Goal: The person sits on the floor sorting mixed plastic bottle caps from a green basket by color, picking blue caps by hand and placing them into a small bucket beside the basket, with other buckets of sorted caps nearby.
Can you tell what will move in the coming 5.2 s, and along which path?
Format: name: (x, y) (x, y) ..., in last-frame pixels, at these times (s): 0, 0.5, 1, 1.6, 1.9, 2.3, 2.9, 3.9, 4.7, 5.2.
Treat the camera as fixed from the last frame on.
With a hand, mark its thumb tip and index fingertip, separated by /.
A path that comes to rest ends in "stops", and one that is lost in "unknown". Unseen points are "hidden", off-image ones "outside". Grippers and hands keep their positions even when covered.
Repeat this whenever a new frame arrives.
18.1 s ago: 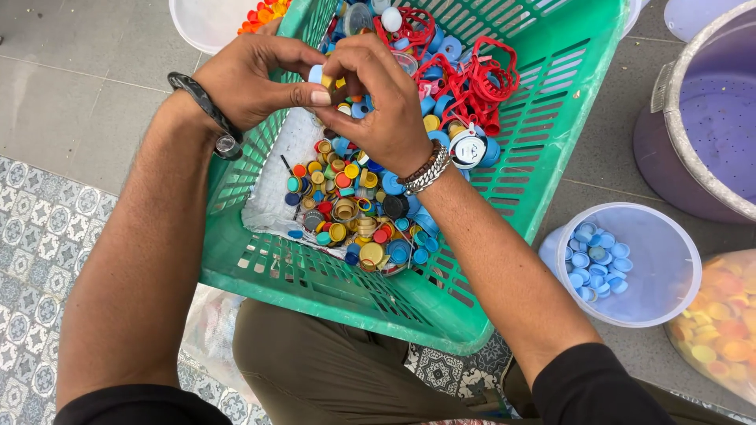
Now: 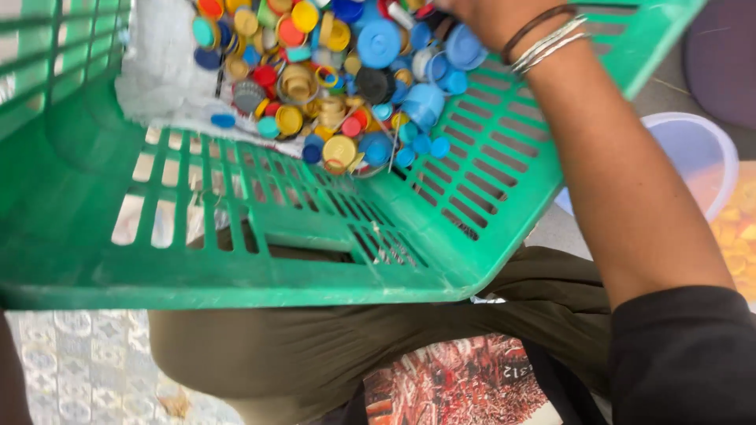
green plastic basket: hidden hidden (430, 4) (370, 63) (374, 54) (378, 55) (360, 59) (368, 43) (375, 15) outside
tangle of red plastic rings: hidden hidden outside (246, 171) (287, 153) stops
small clear plastic cup: hidden hidden outside outside outside outside (243, 96) stops

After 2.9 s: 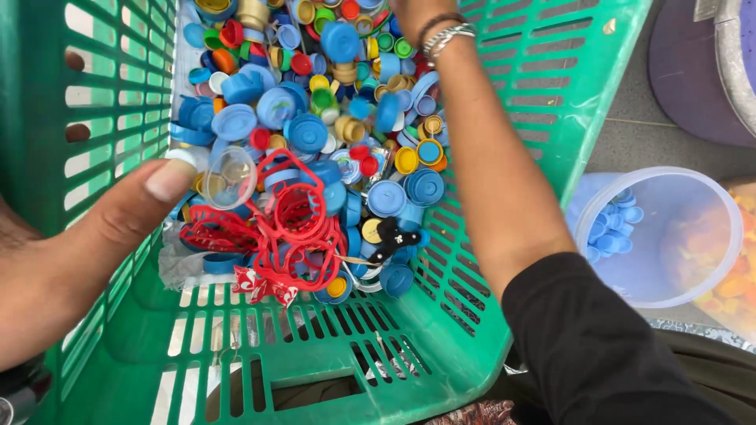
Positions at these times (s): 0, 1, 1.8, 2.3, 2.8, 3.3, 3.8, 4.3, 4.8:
green plastic basket: (307, 189) (310, 180) (300, 178) (281, 192) (241, 208) (247, 198) (256, 221) (269, 223) (283, 203)
handful of light blue caps: hidden hidden hidden hidden hidden (329, 27) (320, 75) (323, 76) (676, 72)
left hand: (164, 170)/(177, 138) (197, 172)/(210, 139) (191, 162)/(0, 9) (176, 153)/outside (160, 159)/outside (178, 152)/outside (182, 137)/outside (184, 164)/outside (124, 166)/outside
right hand: (386, 28)/(387, 25) (400, 47)/(407, 28) (371, 41)/(366, 27) (342, 71)/(345, 51) (341, 25)/(341, 30) (320, 31)/(328, 29) (312, 75)/(311, 57) (327, 85)/(333, 75) outside/(714, 60)

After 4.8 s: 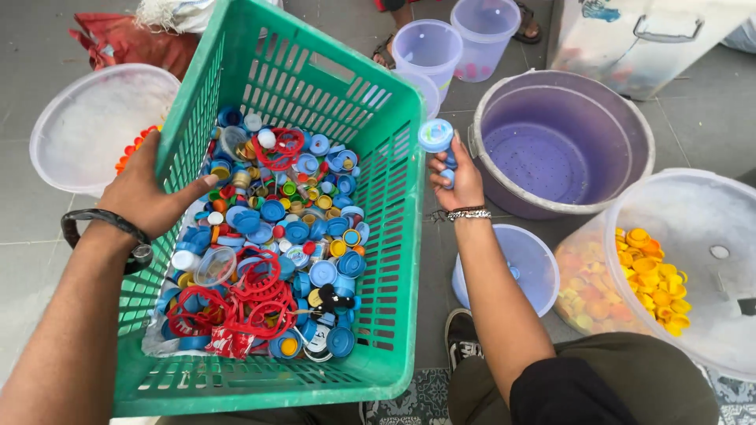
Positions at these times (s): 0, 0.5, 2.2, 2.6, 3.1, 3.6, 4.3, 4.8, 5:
green plastic basket: (278, 213) (295, 220) hidden (275, 217) (279, 155) (281, 153) (277, 188) (285, 221) (290, 224)
handful of light blue caps: (438, 144) (462, 162) hidden hidden hidden hidden hidden hidden hidden
bunch of large blue and gold caps: (343, 162) (343, 162) (343, 162) (343, 162) (343, 162) (328, 136) (337, 145) (254, 171) (257, 185)
right hand: (460, 137)/(449, 138) (480, 156)/(469, 161) (499, 214)/(509, 207) unknown

